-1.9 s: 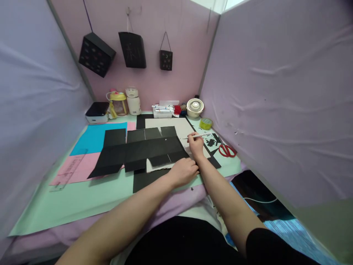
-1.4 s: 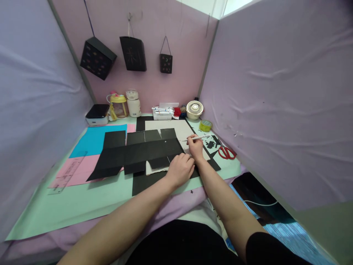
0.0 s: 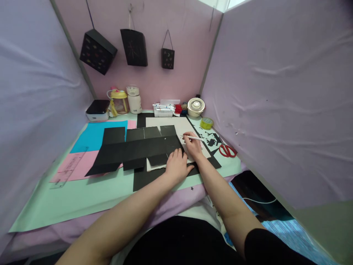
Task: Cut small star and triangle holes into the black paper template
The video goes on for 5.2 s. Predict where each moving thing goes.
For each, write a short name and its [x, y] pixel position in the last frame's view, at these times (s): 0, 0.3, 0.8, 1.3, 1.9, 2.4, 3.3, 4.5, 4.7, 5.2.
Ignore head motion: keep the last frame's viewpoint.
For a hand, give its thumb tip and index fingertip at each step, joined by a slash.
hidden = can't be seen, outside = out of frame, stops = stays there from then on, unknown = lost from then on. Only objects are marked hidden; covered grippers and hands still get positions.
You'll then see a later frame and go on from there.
white pen: [193, 138] [184, 144] [184, 144] [192, 138] stops
right hand: [186, 136]/[183, 136] [179, 142]/[179, 136] [184, 143]/[182, 136] [184, 138]/[181, 139] [185, 139]/[186, 141] stops

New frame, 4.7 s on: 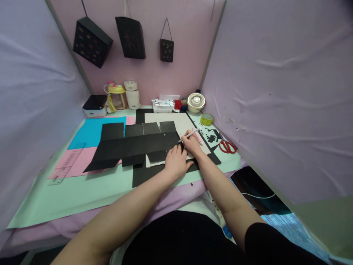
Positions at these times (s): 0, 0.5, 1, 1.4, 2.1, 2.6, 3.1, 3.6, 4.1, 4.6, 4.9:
right hand: [185, 137]/[186, 139] [184, 137]/[186, 139] [185, 136]/[186, 138] [184, 136]/[185, 138] [185, 137]/[187, 138] [190, 131]/[192, 135] [190, 131]/[191, 135] [187, 135]/[188, 137] [183, 136]/[181, 137] stops

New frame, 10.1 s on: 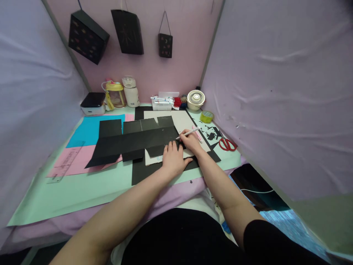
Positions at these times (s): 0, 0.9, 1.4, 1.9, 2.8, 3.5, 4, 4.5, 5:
white pen: [188, 133] [195, 131] [196, 131] [190, 132] [190, 133] [188, 133] stops
left hand: [192, 157]/[180, 144] [192, 157]/[181, 143] [188, 157]/[173, 146] [190, 157]/[177, 145] stops
right hand: [182, 136]/[181, 138] [189, 130]/[188, 133] [188, 130]/[187, 133] [182, 131]/[182, 133] [183, 130]/[183, 128] [182, 134]/[181, 136] stops

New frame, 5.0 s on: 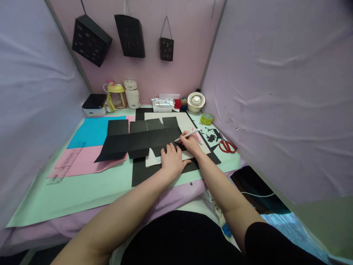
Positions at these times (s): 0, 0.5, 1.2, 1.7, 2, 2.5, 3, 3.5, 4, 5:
right hand: [182, 138]/[181, 140] [181, 138]/[180, 140] [182, 137]/[182, 140] [182, 137]/[181, 139] [182, 137]/[181, 139] [181, 137]/[180, 139] [183, 137]/[182, 139] [181, 138]/[180, 140] [181, 138]/[180, 140] [182, 133]/[184, 131]

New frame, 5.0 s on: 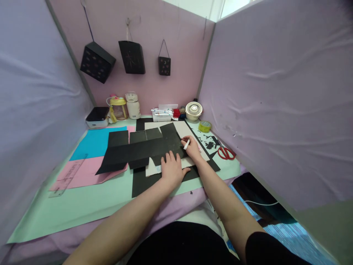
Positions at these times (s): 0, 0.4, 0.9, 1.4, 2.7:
white pen: [187, 144] [189, 144] [191, 142] [206, 137] hidden
pink craft knife: [199, 149] [199, 149] [199, 149] [199, 149] [196, 129]
left hand: [189, 167]/[177, 154] [189, 167]/[179, 150] [189, 165]/[181, 149] [189, 167]/[179, 155] [192, 169]/[184, 161]
right hand: [182, 141]/[183, 139] [183, 140]/[187, 136] [184, 139]/[188, 136] [203, 136]/[204, 135] [190, 127]/[192, 130]

